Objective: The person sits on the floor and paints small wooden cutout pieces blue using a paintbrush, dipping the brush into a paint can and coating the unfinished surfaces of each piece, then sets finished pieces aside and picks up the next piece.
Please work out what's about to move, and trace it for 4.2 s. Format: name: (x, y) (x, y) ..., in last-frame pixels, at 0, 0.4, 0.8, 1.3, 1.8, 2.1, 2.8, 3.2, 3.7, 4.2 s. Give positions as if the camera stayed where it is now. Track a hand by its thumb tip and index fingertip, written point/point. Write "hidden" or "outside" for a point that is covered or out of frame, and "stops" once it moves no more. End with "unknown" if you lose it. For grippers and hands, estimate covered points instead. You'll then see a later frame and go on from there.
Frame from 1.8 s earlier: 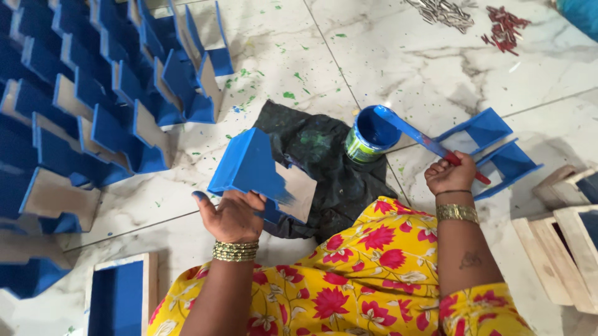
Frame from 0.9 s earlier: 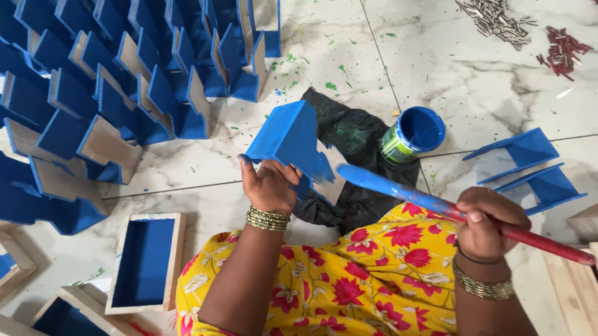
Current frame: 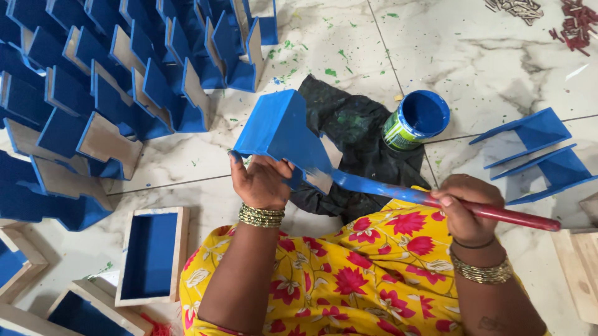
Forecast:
red-handled paintbrush: (435, 200) (422, 199) (430, 198) (444, 207) (438, 207) (437, 211) (441, 210) (490, 162) (446, 122) (502, 141)
left hand: (227, 155)/(272, 138) (230, 156)/(276, 154) (231, 153)/(273, 138) (228, 153)/(271, 148) (225, 155)/(272, 139) (224, 156)/(268, 149) (223, 155)/(266, 131) (222, 158)/(266, 143) (230, 154)/(268, 156) (230, 146)/(265, 135)
right hand: (447, 196)/(443, 192) (437, 202)/(431, 196) (456, 207)/(446, 197) (463, 208)/(455, 201) (454, 211)/(446, 204) (442, 210)/(438, 205) (453, 214)/(446, 205) (506, 160)/(509, 161) (440, 109)/(442, 116) (523, 132)/(516, 132)

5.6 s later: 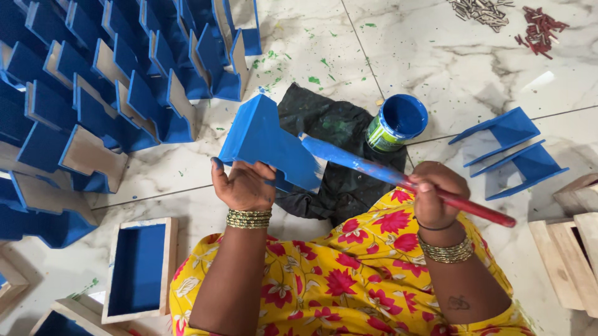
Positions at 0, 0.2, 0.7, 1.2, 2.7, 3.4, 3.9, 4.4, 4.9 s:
red-handled paintbrush: (407, 182) (422, 194) (412, 191) (422, 194) (423, 198) (438, 202) (431, 206) (422, 208) (410, 211)
left hand: (211, 162)/(248, 138) (206, 160)/(250, 147) (209, 160)/(252, 138) (203, 162)/(246, 132) (208, 160)/(245, 137) (201, 161)/(240, 135) (206, 160)/(244, 134) (212, 160)/(248, 140) (221, 159)/(258, 155)
right hand: (424, 184)/(420, 180) (430, 191)/(428, 187) (428, 192)/(425, 188) (435, 191)/(432, 188) (436, 201)/(431, 195) (452, 204)/(449, 196) (444, 211)/(441, 203) (429, 209)/(428, 203) (420, 213)/(417, 207)

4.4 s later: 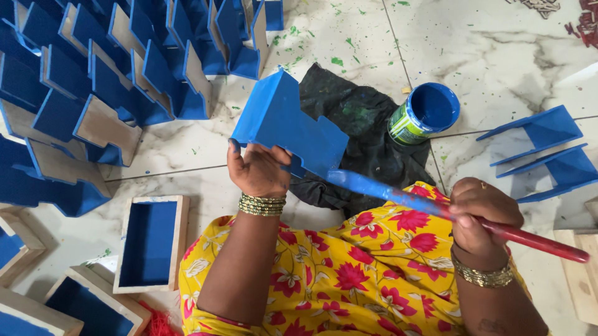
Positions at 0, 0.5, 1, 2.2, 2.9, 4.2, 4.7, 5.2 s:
red-handled paintbrush: (452, 214) (439, 216) (456, 209) (452, 165) (451, 163) (450, 162) (451, 166) (428, 164)
blue U-shaped wooden cutout piece: (288, 124) (290, 127) (292, 127) (304, 126) (296, 125) (308, 132) (298, 126) (298, 129)
left hand: (227, 144)/(266, 124) (236, 143)/(275, 141) (242, 140)/(275, 143) (254, 137)/(288, 129) (247, 137)/(280, 123) (261, 137)/(288, 123) (240, 136)/(271, 119) (241, 135)/(272, 118)
right hand: (461, 216)/(459, 208) (450, 220)/(447, 212) (464, 208)/(463, 203) (463, 166)/(460, 163) (474, 162)/(470, 158) (463, 160)/(459, 159) (462, 161)/(460, 164) (443, 163)/(440, 162)

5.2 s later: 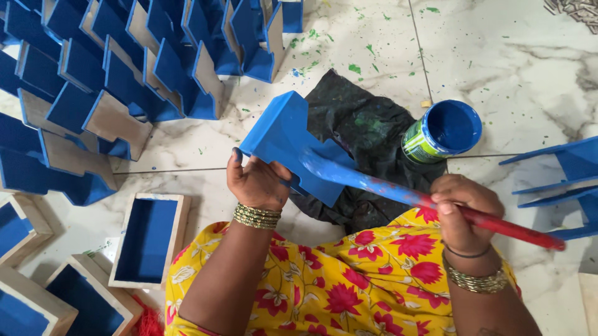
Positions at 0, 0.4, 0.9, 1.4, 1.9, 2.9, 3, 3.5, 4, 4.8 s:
red-handled paintbrush: (428, 202) (461, 198) (466, 196) (466, 194) (448, 193) (441, 193) (453, 201) (423, 195) (443, 192) (436, 193)
blue U-shaped wooden cutout piece: (294, 147) (290, 144) (289, 144) (279, 138) (252, 128) (263, 133) (270, 135) (305, 152) (306, 153) (294, 147)
left hand: (233, 149)/(269, 133) (227, 150)/(268, 133) (227, 148)/(260, 129) (204, 149)/(237, 136) (184, 154)/(214, 135) (209, 154)/(237, 129) (214, 152)/(243, 130) (268, 155)/(287, 141) (266, 153)/(289, 140) (257, 148)/(283, 136)
right hand: (444, 204)/(443, 201) (486, 199)/(484, 198) (486, 194)/(483, 191) (488, 188)/(484, 190) (458, 183)/(450, 188) (442, 186)/(443, 188) (453, 192)/(451, 194) (456, 206)/(447, 193) (476, 201)/(469, 193) (448, 190)/(444, 188)

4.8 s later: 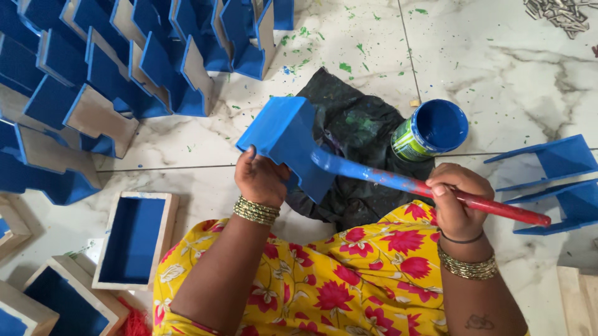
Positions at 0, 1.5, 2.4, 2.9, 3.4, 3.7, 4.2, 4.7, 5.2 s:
red-handled paintbrush: (425, 189) (419, 206) (415, 188) (392, 200) (376, 191) (402, 177) (410, 177) (419, 178) (432, 178)
blue U-shaped wooden cutout piece: (286, 144) (271, 130) (284, 144) (326, 108) (542, 15) (575, 40) (530, 111) (519, 118) (522, 121)
left hand: (249, 145)/(275, 133) (231, 133)/(251, 124) (257, 157)/(265, 143) (310, 125)/(317, 105) outside/(501, 7) outside/(581, 2) (565, 55)/(523, 58) (518, 105)/(504, 95) (511, 116)/(505, 109)
right hand: (436, 186)/(433, 184) (438, 202)/(430, 202) (445, 181)/(439, 181) (413, 182)/(408, 186) (393, 174)/(391, 178) (389, 168)/(386, 178) (407, 163)/(397, 156) (404, 163)/(399, 164) (426, 154)/(416, 138)

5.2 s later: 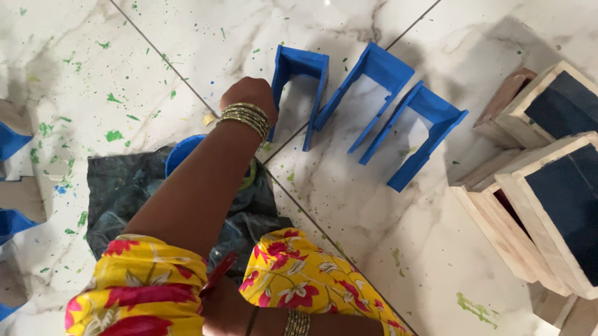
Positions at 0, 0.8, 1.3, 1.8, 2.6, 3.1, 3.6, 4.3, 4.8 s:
red-handled paintbrush: (215, 276) hidden hidden (211, 286) (216, 249) (194, 278) (185, 284) outside outside
blue U-shaped wooden cutout piece: (299, 91) (309, 62) (309, 70) stops
partly painted U-shaped wooden cutout piece: outside outside outside outside outside outside outside outside (88, 297)
left hand: (272, 111)/(264, 102) (275, 61)/(272, 53) (273, 47)/(271, 48) (184, 208)/(164, 207) outside outside outside outside outside
right hand: (189, 257)/(157, 259) (175, 283)/(165, 290) (175, 266)/(176, 276) (204, 274)/(205, 280) (222, 238)/(223, 244) (193, 259)/(187, 268) (182, 268)/(176, 268) outside outside

